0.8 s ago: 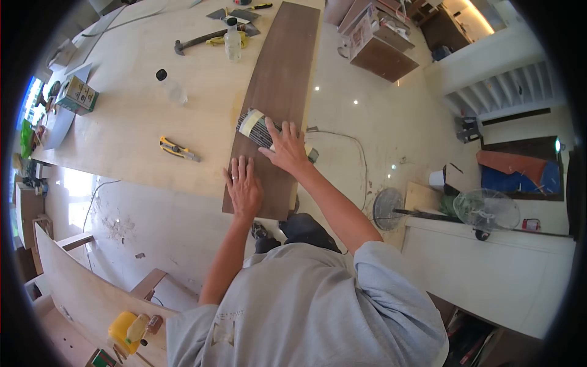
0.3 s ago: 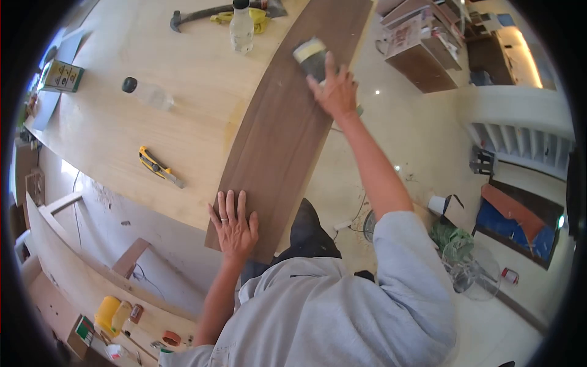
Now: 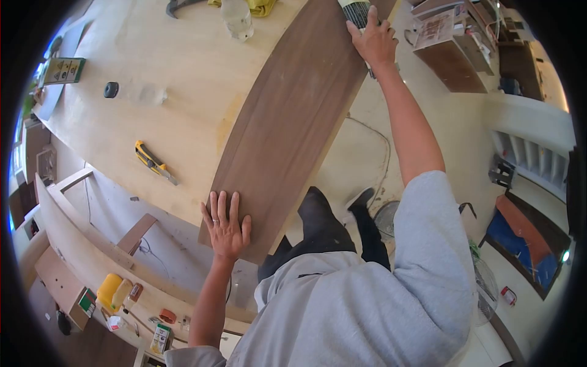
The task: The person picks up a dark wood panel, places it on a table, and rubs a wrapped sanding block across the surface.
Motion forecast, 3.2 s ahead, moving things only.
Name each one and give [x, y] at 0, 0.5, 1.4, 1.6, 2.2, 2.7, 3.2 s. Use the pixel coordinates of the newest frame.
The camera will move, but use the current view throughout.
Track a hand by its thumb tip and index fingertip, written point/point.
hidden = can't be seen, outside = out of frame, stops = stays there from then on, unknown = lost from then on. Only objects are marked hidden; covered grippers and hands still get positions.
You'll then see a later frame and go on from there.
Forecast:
dark wrapped sanding block with tape bands: [366, 33] [311, 165] [331, 102] [355, 60] outside [378, 18] [332, 117]
left hand: [247, 217]/[235, 194] [247, 213]/[235, 194] [254, 194]/[237, 173] [254, 192]/[238, 172] [255, 187]/[238, 168] [254, 191]/[237, 170] [253, 176]/[223, 164]
right hand: [347, 25]/[373, 8] [289, 170]/[310, 134] [304, 88]/[330, 54] [330, 44]/[355, 19] outside [361, 1]/outside [311, 95]/[350, 64]

